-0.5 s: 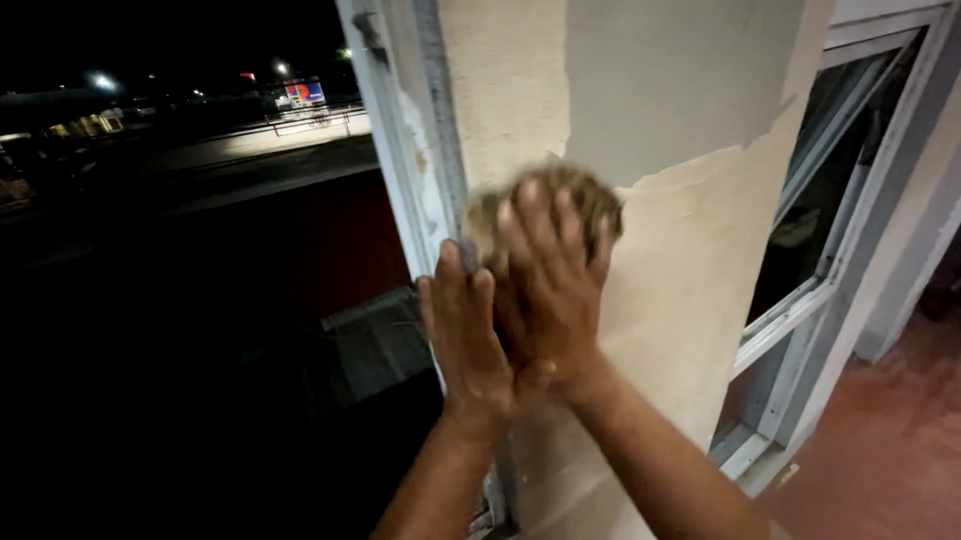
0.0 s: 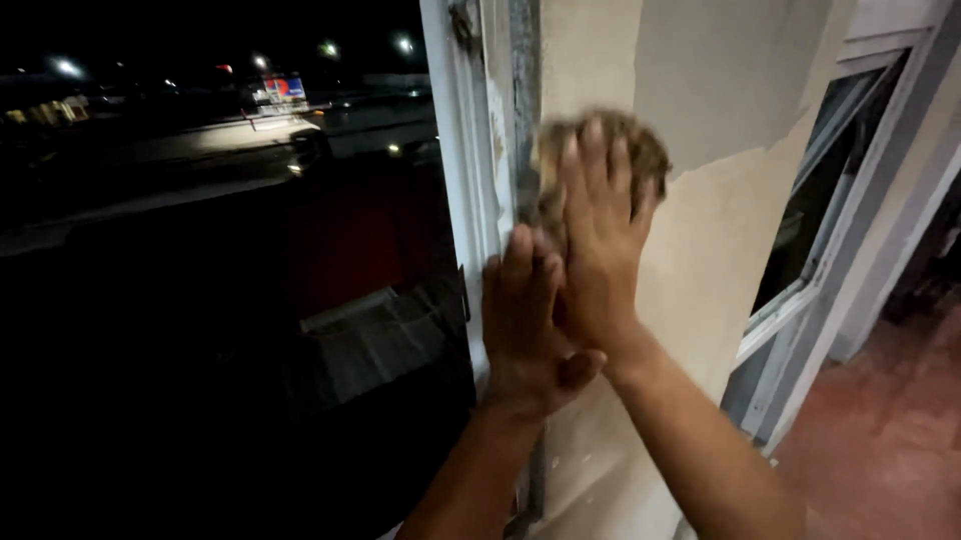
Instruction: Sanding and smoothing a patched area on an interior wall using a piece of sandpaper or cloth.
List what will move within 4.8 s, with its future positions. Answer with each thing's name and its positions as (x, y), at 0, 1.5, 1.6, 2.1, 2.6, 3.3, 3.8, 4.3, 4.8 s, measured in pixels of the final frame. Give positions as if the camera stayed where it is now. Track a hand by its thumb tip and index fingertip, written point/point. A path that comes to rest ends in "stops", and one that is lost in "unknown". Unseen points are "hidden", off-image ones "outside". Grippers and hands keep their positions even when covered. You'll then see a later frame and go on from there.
crumpled gray-brown cloth: (598, 171) (512, 131) (509, 144) (521, 94) (552, 192) (529, 317) (561, 243) (568, 142) (508, 138)
left hand: (604, 355)/(547, 257) (550, 364)/(494, 265) (548, 367)/(489, 266) (553, 362)/(493, 265) (555, 361)/(498, 268) (560, 447)/(478, 335) (604, 290)/(588, 238) (591, 209)/(592, 135) (533, 216)/(502, 146)
right hand: (534, 219)/(575, 150) (483, 189)/(480, 119) (473, 214)/(480, 137) (518, 151)/(492, 96) (507, 244)/(560, 164) (601, 323)/(580, 295) (674, 283)/(643, 258) (634, 344)/(628, 286) (570, 351)/(605, 292)

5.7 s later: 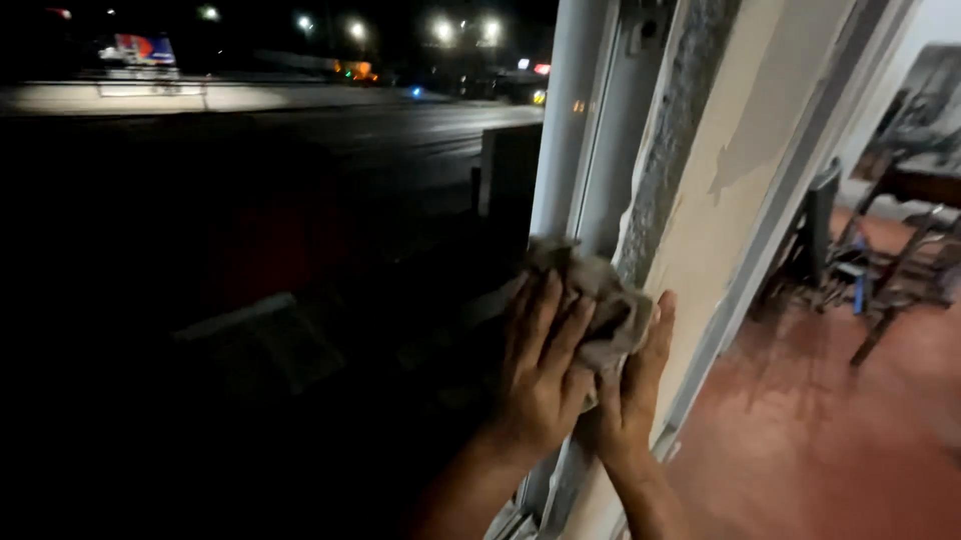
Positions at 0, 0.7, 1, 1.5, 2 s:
crumpled gray-brown cloth: (590, 305) (631, 210) (608, 288) (606, 253) (599, 324)
left hand: (585, 354)/(585, 300) (620, 272)/(633, 221) (605, 324)/(618, 279) (599, 277)/(576, 211) (594, 348)/(573, 287)

